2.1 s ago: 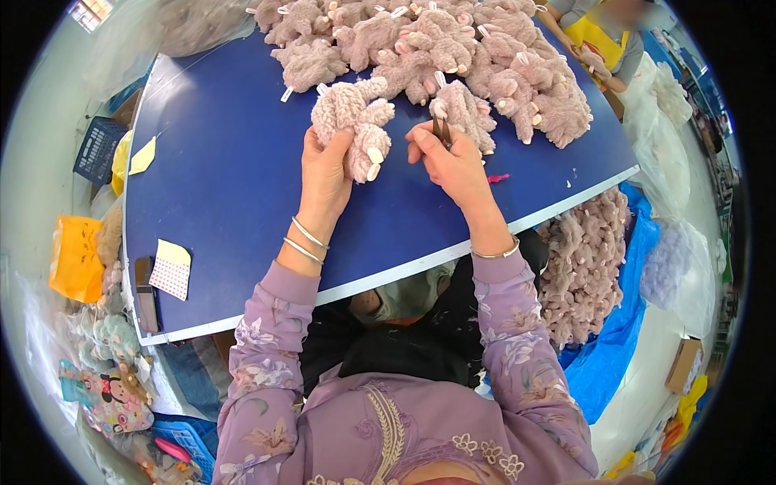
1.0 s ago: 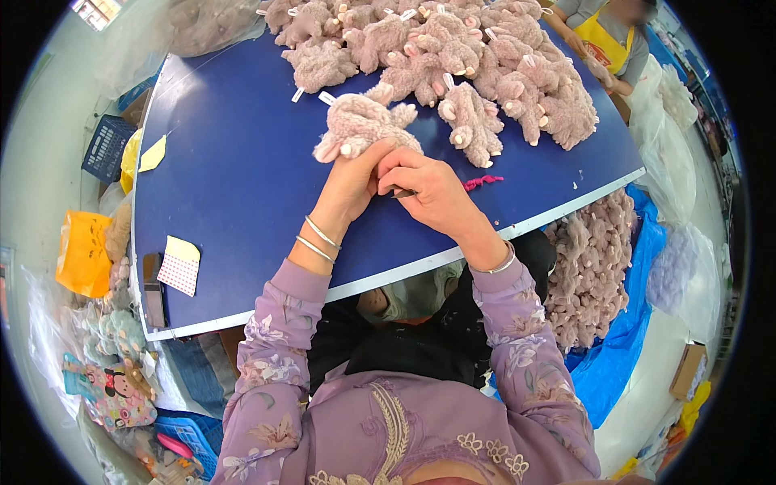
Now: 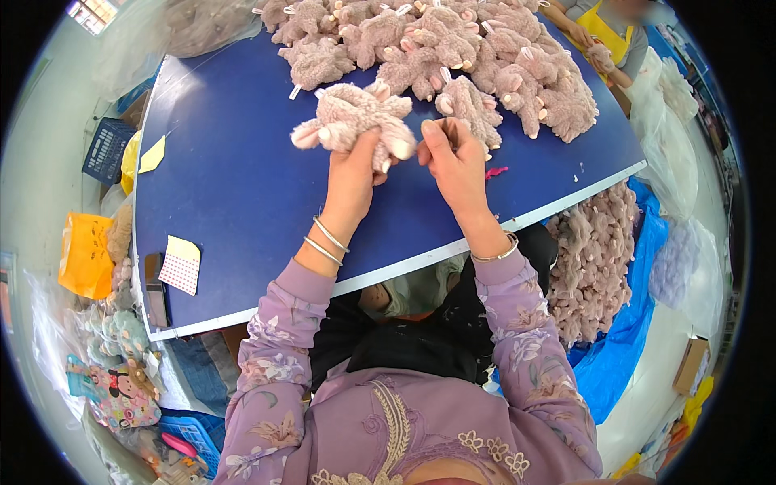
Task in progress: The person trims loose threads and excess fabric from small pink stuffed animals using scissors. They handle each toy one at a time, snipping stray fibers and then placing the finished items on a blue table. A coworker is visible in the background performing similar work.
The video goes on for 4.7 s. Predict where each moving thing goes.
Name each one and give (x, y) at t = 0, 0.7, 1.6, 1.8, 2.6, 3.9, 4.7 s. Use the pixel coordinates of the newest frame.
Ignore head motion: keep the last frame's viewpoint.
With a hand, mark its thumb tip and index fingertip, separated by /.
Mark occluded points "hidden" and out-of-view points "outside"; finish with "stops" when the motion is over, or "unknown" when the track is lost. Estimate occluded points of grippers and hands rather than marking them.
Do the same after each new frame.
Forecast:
thread snips with pink cord: (446, 131) (414, 166) (627, 154) (605, 122) (441, 146) (437, 153) (412, 99)
pink plush bunny: (358, 121) (354, 125) (652, 80) hidden hidden hidden hidden
pink plush bunny: (470, 109) (470, 109) (470, 109) (470, 109) (392, 131) (356, 127) hidden
left hand: (373, 129)/(386, 131) (367, 122)/(373, 116) (390, 136)/(401, 127) (392, 138)/(407, 135) (388, 136)/(397, 133) (352, 124)/(358, 117) (344, 36)/(335, 30)
right hand: (419, 132)/(424, 145) (399, 168)/(405, 150) (643, 141)/(613, 94) (591, 102)/(571, 89) (407, 154)/(413, 132) (396, 159)/(411, 156) (400, 98)/(404, 104)

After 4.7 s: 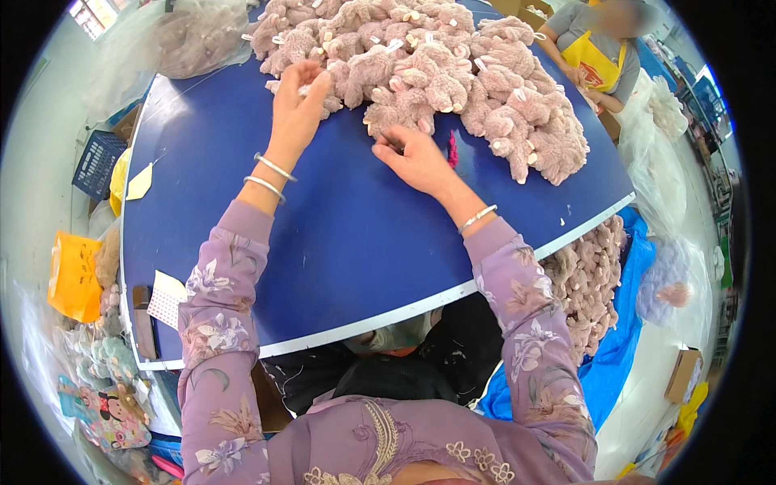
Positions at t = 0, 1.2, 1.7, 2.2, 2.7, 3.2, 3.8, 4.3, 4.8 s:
thread snips with pink cord: (394, 143) (409, 147) (412, 151) (514, 121) (406, 149) (392, 172) (410, 142) (425, 119) (362, 174)
pink plush bunny: (400, 113) (374, 189) (376, 185) hidden hidden hidden hidden hidden hidden
pink plush bunny: (361, 72) (332, 150) (340, 157) (356, 154) (351, 180) (326, 179) (508, 95) hidden hidden
pink plush bunny: (313, 95) (313, 95) (313, 95) (313, 95) (313, 95) (313, 95) (313, 95) (328, 146) (325, 193)
left hand: (326, 77)/(317, 68) (350, 198)/(342, 177) (338, 187)/(334, 179) (348, 187)/(330, 151) (318, 187)/(314, 163) (306, 171)/(308, 158) (291, 141)/(290, 127) (308, 152)/(307, 140) (297, 171)/(317, 163)
right hand: (382, 143)/(386, 148) (391, 163)/(386, 158) (386, 171)/(381, 143) (527, 94)/(490, 89) (381, 161)/(380, 161) (366, 192)/(375, 189) (523, 119)/(487, 94) (393, 131)/(396, 117) (332, 207)/(330, 178)

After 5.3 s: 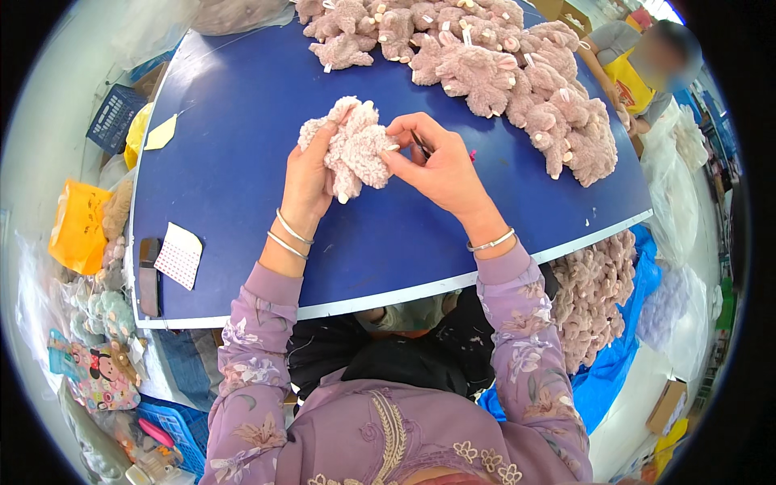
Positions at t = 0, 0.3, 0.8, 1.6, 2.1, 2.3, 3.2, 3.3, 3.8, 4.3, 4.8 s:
thread snips with pink cord: (422, 145) (425, 156) (413, 143) (405, 162) (394, 166) (412, 161) (500, 110) (492, 115) (423, 158) (430, 141) (418, 147)
pink plush bunny: (478, 75) (478, 75) (478, 75) (478, 75) (478, 75) (478, 75) (478, 75) (478, 73) (403, 123) (388, 128) (383, 136)
left hand: (332, 123)/(350, 115) (319, 124)/(335, 119) (315, 120)/(330, 113) (331, 126)/(339, 127) (305, 117)/(313, 117) (310, 116)/(320, 115) (345, 130)/(367, 139) (354, 133)/(373, 141) (362, 132)/(384, 141) (366, 148)/(365, 130) (355, 141)/(358, 129)
right hand: (389, 156)/(393, 137) (398, 152)/(403, 142) (373, 155)/(378, 145) (384, 163)/(394, 155) (384, 181)/(400, 176) (388, 170)/(403, 168) (489, 112)/(493, 105) (478, 116)/(483, 108) (401, 170)/(404, 172) (400, 147)/(414, 144) (390, 155)/(405, 156)

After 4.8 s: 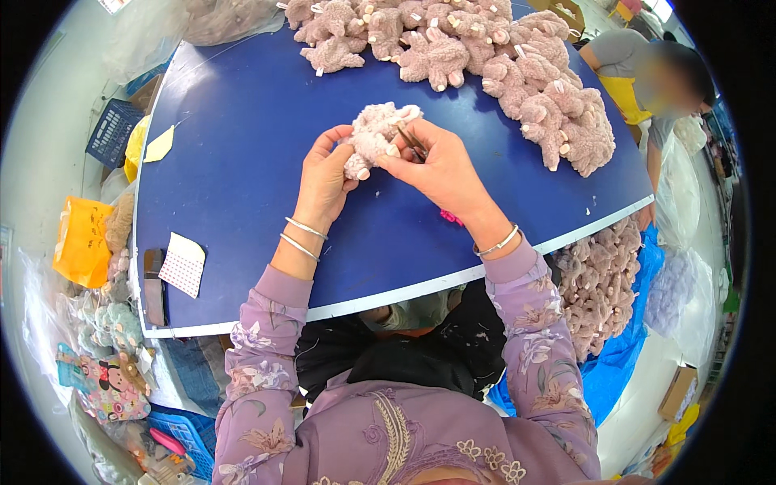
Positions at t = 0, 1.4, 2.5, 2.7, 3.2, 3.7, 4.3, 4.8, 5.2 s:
pink plush bunny: (377, 136) (661, 282) hidden hidden hidden hidden hidden hidden hidden
large blue tarp bag: (624, 342) (624, 342) (590, 384) (568, 378) (547, 344) (558, 336) (560, 323) (565, 330) (575, 307)
left hand: (351, 142)/(353, 131) (362, 156)/(368, 155) (543, 369)/(549, 353) (542, 375)/(538, 359) (525, 347)/(531, 334) (518, 342)/(531, 329) (525, 346)/(535, 342) (523, 351)/(538, 348) (526, 359)/(538, 356)
right hand: (385, 154)/(400, 154) (640, 284)/(636, 275) outside outside (494, 481)/outside (548, 446)/(543, 457) (566, 366)/(564, 364) (623, 404)/(624, 403) (588, 263)/(589, 263)

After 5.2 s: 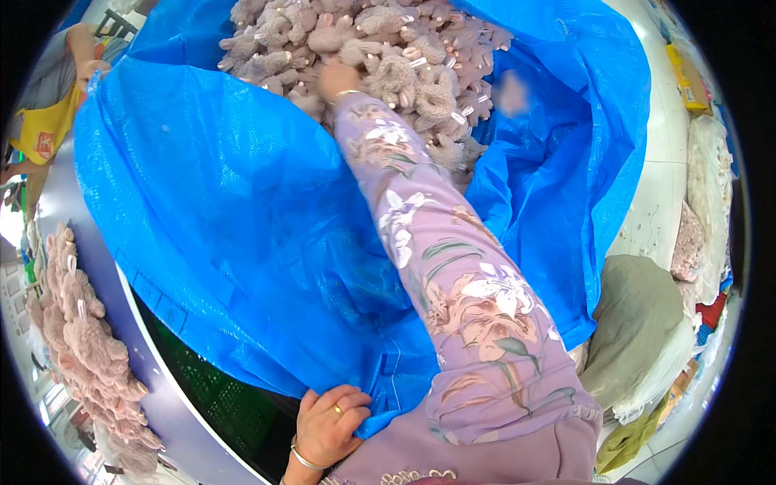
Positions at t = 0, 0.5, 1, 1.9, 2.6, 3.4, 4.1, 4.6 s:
large blue tarp bag: (352, 224) (396, 210) (340, 174) (382, 191) (388, 282) (314, 469) stops
pink plush bunny: hidden hidden hidden hidden hidden hidden (150, 437) outside
pink plush bunny: hidden hidden hidden hidden (190, 346) (169, 391) (133, 326) (158, 450)
left hand: (365, 423)/(364, 417) (378, 427)/(377, 410) (385, 416)/(383, 403) (394, 322)/(405, 303) (273, 338)/(267, 328) (236, 375)/(218, 371) (212, 450)/(194, 446) outside/(201, 482)
right hand: (334, 76)/(336, 71) (577, 152)/(577, 151) (340, 82)/(330, 71) (380, 111)/(372, 93) (364, 167)/(361, 158) (392, 211)/(390, 208) (131, 346)/(107, 297) outside/(187, 484)

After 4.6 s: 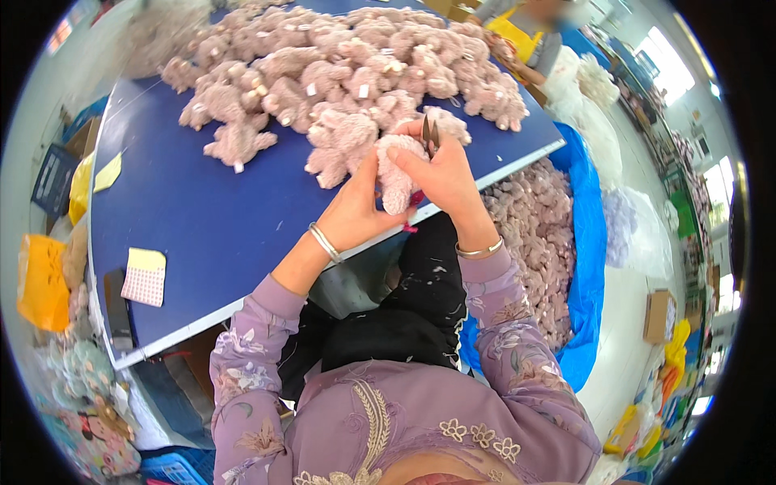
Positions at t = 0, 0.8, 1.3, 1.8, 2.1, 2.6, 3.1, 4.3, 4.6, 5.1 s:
thread snips with pink cord: (430, 136) (380, 133) (414, 128) (446, 125) (444, 122) (424, 135) (473, 113) (418, 127) (422, 119) (465, 114)
pink plush bunny: (399, 170) (321, 138) hidden hidden hidden hidden hidden hidden hidden hidden
pink plush bunny: (446, 125) (446, 125) (442, 143) (418, 154) (402, 149) (381, 159) hidden hidden hidden hidden
pink plush bunny: hidden (401, 112) (401, 112) (401, 112) (401, 112) (401, 112) (401, 112) (386, 130) (375, 123) (417, 114)
left hand: (404, 204)/(387, 154) (295, 139)/(314, 133) (354, 147)/(354, 137) (398, 160)/(363, 119) (415, 167)/(392, 125) (375, 138)/(382, 132) (428, 149)/(508, 204) (390, 132)/(385, 113) (378, 127)/(370, 116) (315, 103)/(329, 129)
right hand: (397, 150)/(400, 134) (366, 141)/(369, 131) (419, 124)/(424, 111) (423, 131)/(418, 130) (429, 124)/(405, 114) (410, 143)/(403, 136) (464, 110)/(456, 112) (400, 133)/(386, 125) (414, 116)/(395, 122) (440, 109)/(433, 110)

